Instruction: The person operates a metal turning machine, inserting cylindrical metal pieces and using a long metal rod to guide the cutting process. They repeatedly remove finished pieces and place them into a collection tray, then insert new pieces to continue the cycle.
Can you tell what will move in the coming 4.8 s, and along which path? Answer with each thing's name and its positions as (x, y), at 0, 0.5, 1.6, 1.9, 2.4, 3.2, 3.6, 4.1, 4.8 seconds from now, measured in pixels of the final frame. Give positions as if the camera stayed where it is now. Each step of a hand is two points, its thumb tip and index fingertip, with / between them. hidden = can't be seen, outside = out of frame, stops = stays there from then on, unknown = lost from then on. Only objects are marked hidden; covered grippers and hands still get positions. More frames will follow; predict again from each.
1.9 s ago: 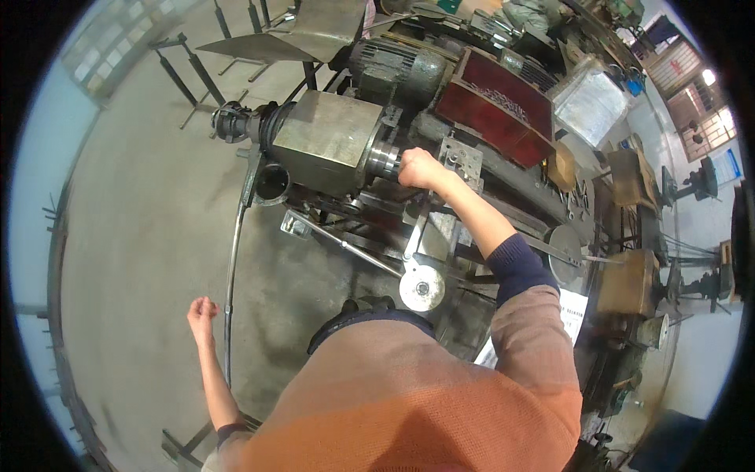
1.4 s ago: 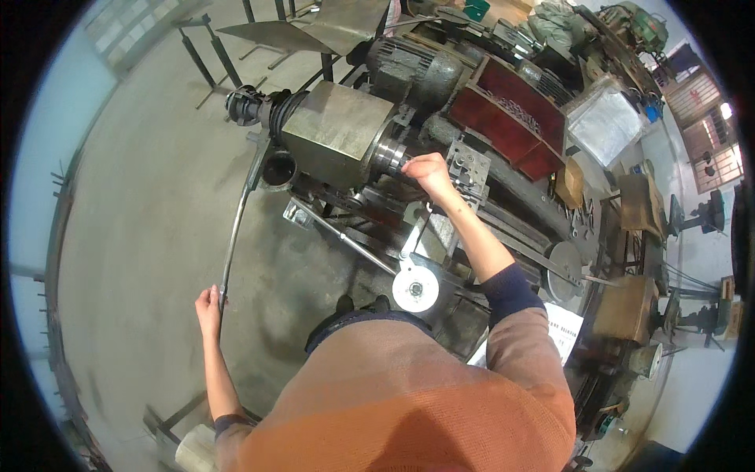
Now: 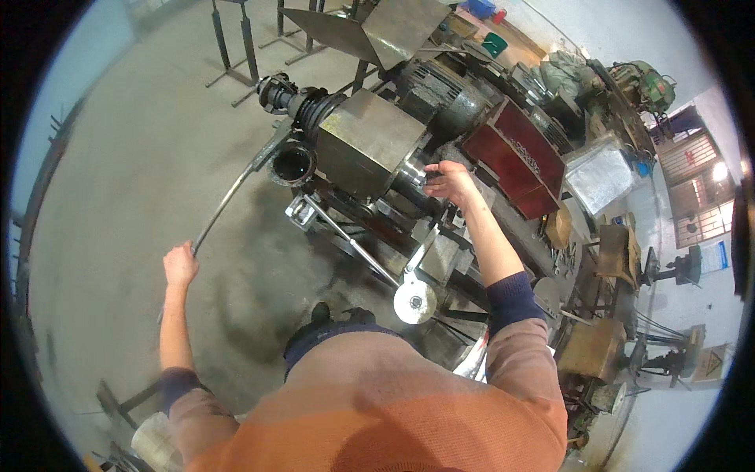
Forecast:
small shiny metal workpiece: hidden hidden hidden (379, 234) (376, 215) (419, 302) (417, 302) hidden hidden
long steel lever rod: (229, 197) (242, 213) (239, 206) (272, 169) stops
black spindle handwheel: (275, 92) (275, 92) (275, 92) (275, 92) (275, 92) (275, 92) (275, 92) (277, 100) (269, 112)
left hand: (186, 259)/(187, 254) (218, 282)/(214, 272) (224, 285)/(216, 272) (338, 244)/(341, 234) (366, 212)/(369, 213) (318, 170)/(322, 168) (248, 135)/(254, 129) (256, 102)/(271, 83) (262, 97)/(266, 95)
right hand: (439, 163)/(426, 167) (430, 166)/(425, 164) (417, 206)/(416, 200) (386, 269)/(378, 249) (373, 252)/(367, 231) (404, 321)/(411, 305) (412, 321)/(415, 306) (437, 215)/(441, 200) (424, 183)/(420, 186)

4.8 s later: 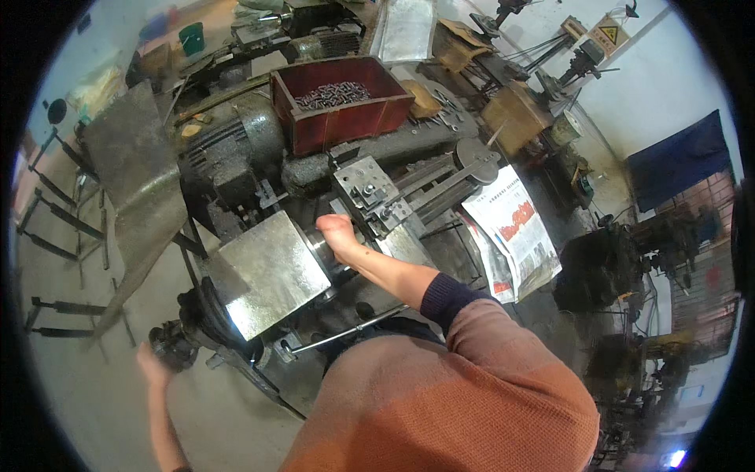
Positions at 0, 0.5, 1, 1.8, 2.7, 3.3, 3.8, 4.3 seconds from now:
steel cylindrical collet: hidden hidden hidden (335, 233) (330, 243) (318, 249) (321, 252) (325, 251)
black spindle handwheel: (171, 346) (171, 347) (172, 347) (171, 343) (160, 345) (161, 359) (164, 363) (162, 366)
left hand: (153, 347)/(150, 340) (167, 357)/(156, 343) (172, 356)/(165, 342) (169, 357)/(159, 341) (142, 334)/(151, 329) (154, 372)/(143, 360) (159, 382)/(147, 368) (151, 371)/(143, 363)
right hand: (318, 224)/(319, 231) (316, 223)/(316, 228) (329, 234)/(312, 224) (336, 225)/(320, 227) (323, 235)/(310, 234) (310, 246)/(293, 242) (328, 253)/(304, 243) (336, 253)/(313, 242)

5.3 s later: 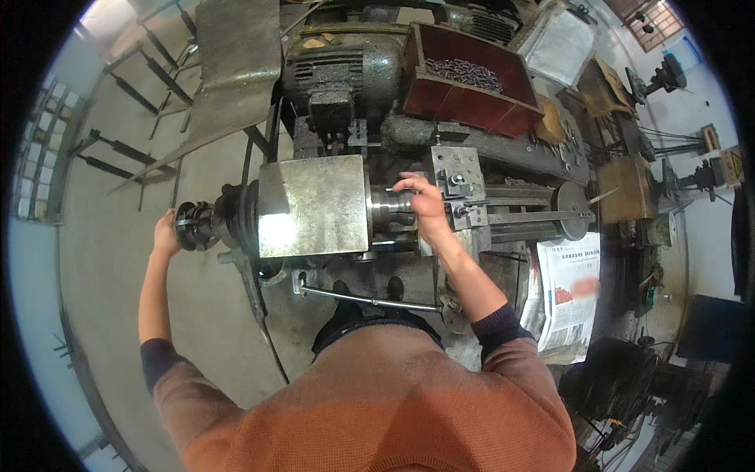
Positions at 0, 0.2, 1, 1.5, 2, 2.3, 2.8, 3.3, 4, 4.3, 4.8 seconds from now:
steel cylindrical collet: (405, 202) (403, 203) (413, 210) (413, 210) (413, 210) (400, 205) (410, 203) (427, 213) (416, 237) (430, 289) (391, 320)
lathe carriage with tool block: (458, 183) (458, 183) (458, 183) (458, 183) (458, 183) (458, 183) (425, 185) (426, 198) (451, 189) stops
large metal feed disc with lever: (572, 211) (572, 211) (572, 211) (572, 211) (572, 211) (559, 203) (548, 214) (557, 217) (570, 208) stops
left hand: (183, 228)/(179, 217) (180, 229)/(175, 216) (202, 283)/(197, 267) (401, 271)/(395, 260) (392, 221)/(395, 216) (385, 197)/(377, 191) (383, 202)/(374, 201) (404, 202)/(390, 204) (404, 247)/(391, 251) (417, 303)/(381, 298) (381, 325)/(353, 319)
right hand: (411, 202)/(397, 188) (409, 204)/(396, 190) (495, 305)/(486, 289) (448, 322)/(444, 309) (583, 227)/(567, 214) (604, 196)/(603, 195) (588, 162)/(588, 159) (577, 156)/(582, 149) (599, 162)/(598, 154) (607, 145)/(605, 137) (590, 185)/(580, 176)

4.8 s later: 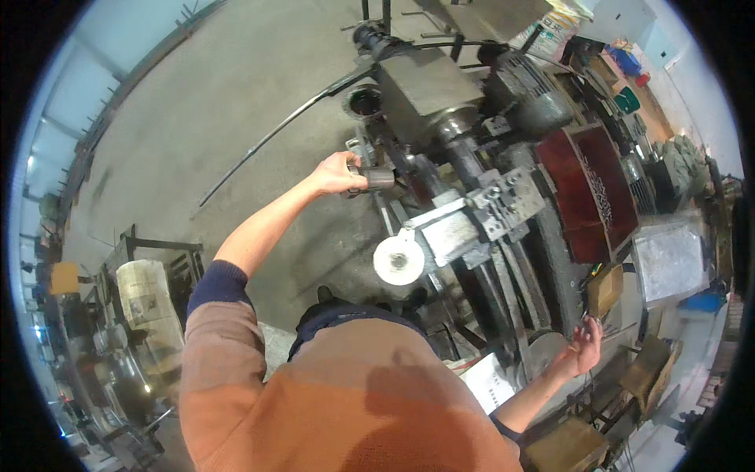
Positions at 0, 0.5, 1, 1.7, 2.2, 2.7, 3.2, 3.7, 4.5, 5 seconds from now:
steel cylindrical collet: (373, 179) (177, 250) (128, 242) (104, 178) (102, 154) (100, 161) (93, 181) (82, 198) (67, 245) (60, 286)
small shiny metal workpiece: hidden (225, 226) (168, 167) (154, 143) (141, 113) (119, 136) (106, 151) (98, 161) (69, 241) (71, 287)
left hand: (361, 186)/(355, 166) (187, 259)/(200, 252) (149, 248)/(140, 237) (116, 187)/(112, 180) (111, 161)/(109, 161) (107, 163)/(107, 168) (99, 179)/(102, 184) (86, 193)/(90, 198) (71, 241)/(74, 243) (62, 283)/(66, 285)
right hand: (588, 336)/(589, 320) (230, 240)/(234, 231) (169, 166)/(171, 169) (155, 141)/(154, 144) (144, 110)/(141, 115) (174, 113)/(175, 111) (152, 119)/(154, 118) (96, 162)/(99, 163) (69, 241)/(70, 242) (75, 259)/(75, 258)

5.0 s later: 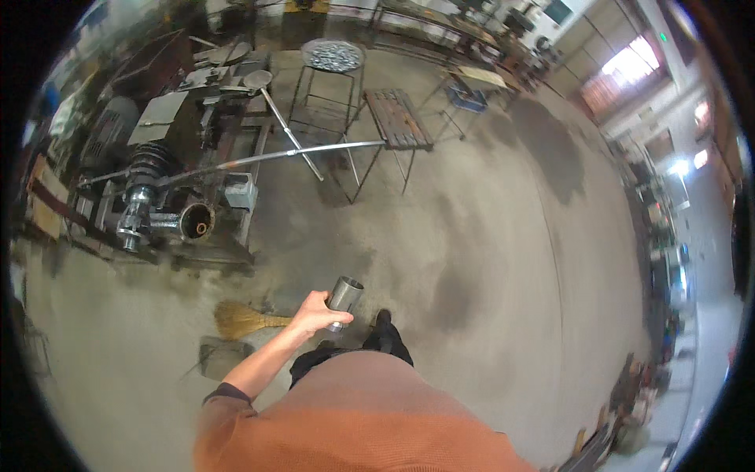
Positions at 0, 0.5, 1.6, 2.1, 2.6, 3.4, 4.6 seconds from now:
steel cylindrical collet: (343, 301) (371, 182) (349, 157) (348, 180) (315, 141) (287, 83) (292, 75)
small shiny metal workpiece: (450, 324) (471, 212) (431, 132) (381, 110) (362, 93) (340, 74) hidden
left hand: (348, 317)/(339, 309) (382, 181)/(373, 187) (358, 151)/(353, 162) (355, 172)/(352, 182) (322, 134)/(318, 144) (297, 79)/(293, 86) (299, 74)/(295, 81)
right hand: (426, 397)/(427, 399) (472, 214)/(470, 216) (429, 130)/(427, 133) (379, 106)/(378, 111) (343, 78)/(345, 79) (346, 81)/(347, 83) (407, 139)/(413, 146)

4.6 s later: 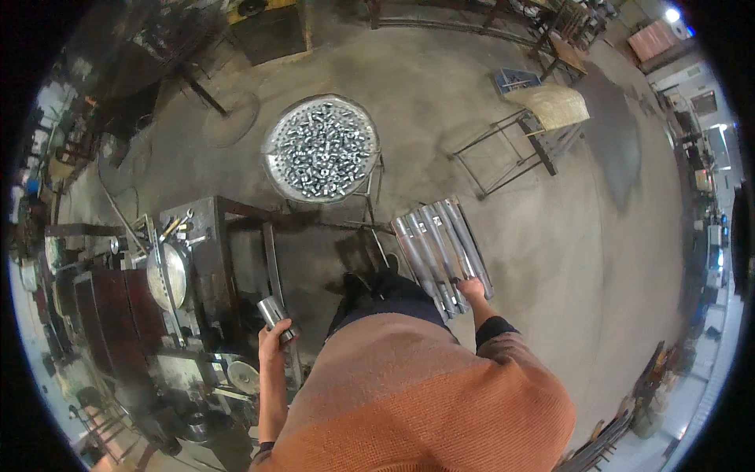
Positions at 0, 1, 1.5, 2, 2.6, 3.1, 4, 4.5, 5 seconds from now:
steel cylindrical collet: (276, 317) (303, 296) (304, 275) (346, 221) (352, 172) (404, 100) (349, 27) (295, 63) (256, 100)
slatted metal stool: (442, 255) (422, 262) (455, 318) (463, 315) hidden hidden hidden (455, 314) (455, 314)
left hand: (286, 321)/(284, 320) (315, 299)/(306, 297) (318, 279)/(310, 278) (356, 227)/(349, 226) (362, 174)/(358, 177) (416, 102)/(407, 108) (359, 22)/(356, 32) (296, 55)/(299, 63) (255, 91)/(261, 98)
right hand: (458, 282)/(465, 282) (431, 281)/(432, 280) (461, 338)/(461, 338) (464, 316)/(460, 316) (470, 240)/(470, 232) (517, 202)/(504, 197) (445, 25)/(437, 29) (350, 1)/(341, 7) (248, 46)/(241, 58)

